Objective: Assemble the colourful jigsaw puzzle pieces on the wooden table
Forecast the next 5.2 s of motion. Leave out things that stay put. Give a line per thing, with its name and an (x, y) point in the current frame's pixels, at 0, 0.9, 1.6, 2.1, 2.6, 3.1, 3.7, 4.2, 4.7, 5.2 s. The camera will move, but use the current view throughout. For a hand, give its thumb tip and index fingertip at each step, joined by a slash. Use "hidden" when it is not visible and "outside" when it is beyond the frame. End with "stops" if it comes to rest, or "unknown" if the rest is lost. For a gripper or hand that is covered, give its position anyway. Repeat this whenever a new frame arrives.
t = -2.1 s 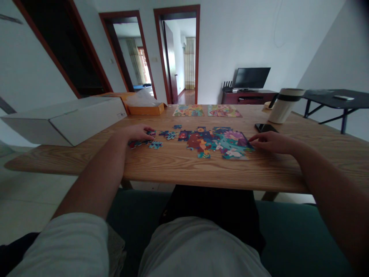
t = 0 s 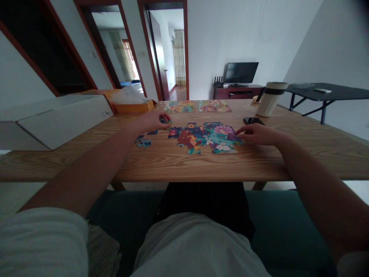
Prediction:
jigsaw piece with light blue leaf pattern: (165, 120) (233, 145) (235, 146) (178, 111) (169, 121) (171, 132) (173, 134) (179, 135) (183, 137) (174, 132)
left hand: (169, 127)/(170, 122) (225, 144)/(233, 142) (229, 150)/(236, 150) (186, 105)/(187, 105) (174, 119)/(177, 115) (176, 129)/(178, 125) (177, 129)/(179, 126) (180, 133)/(184, 127) (184, 135)/(188, 130) (174, 131)/(178, 126)
right hand: (236, 138)/(235, 138) (238, 147)/(253, 149) (241, 149)/(255, 148) (238, 146)/(254, 146) (223, 124)/(233, 128) (220, 124)/(221, 122) (228, 138)/(225, 131) (224, 135)/(226, 135) stops

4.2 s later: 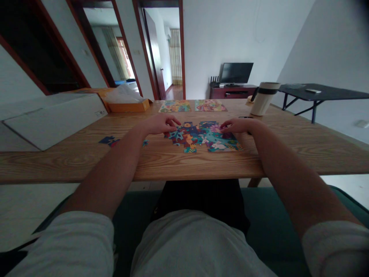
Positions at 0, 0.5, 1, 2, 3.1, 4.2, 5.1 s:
jigsaw piece with light blue leaf pattern: (175, 135) (180, 137) (170, 132) (175, 148) stops
left hand: (176, 132)/(180, 127) (180, 134)/(184, 129) (170, 130)/(174, 126) (178, 148)/(170, 142) (174, 156)/(176, 145) (181, 148)/(172, 143) (186, 143)/(175, 140)

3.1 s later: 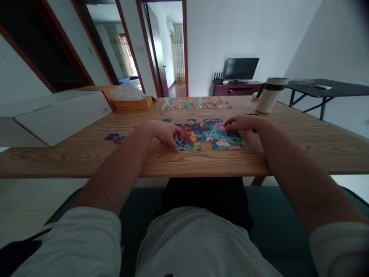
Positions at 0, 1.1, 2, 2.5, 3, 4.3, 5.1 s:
teal and purple jigsaw piece: hidden (138, 129) (138, 129) (138, 129) (140, 129) (186, 126) (199, 130)
left hand: (178, 153)/(179, 142) (185, 145)/(175, 140) (189, 140)/(178, 137) (150, 116)/(144, 115) (144, 132)/(146, 122) (188, 124)/(188, 123) (202, 138)/(200, 135)

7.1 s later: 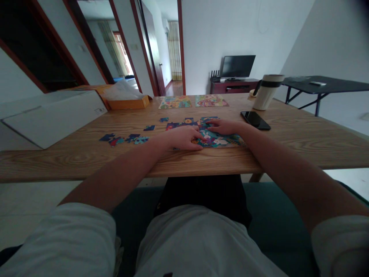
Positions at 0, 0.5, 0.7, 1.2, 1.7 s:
left hand: (201, 148)/(206, 143) (197, 147)/(202, 143) (197, 147)/(199, 145) (192, 146)/(195, 146) (192, 147)/(197, 147)
right hand: (206, 129)/(203, 123) (206, 129)/(204, 123) (206, 129)/(202, 123) (205, 131)/(203, 123) (199, 142)/(198, 126)

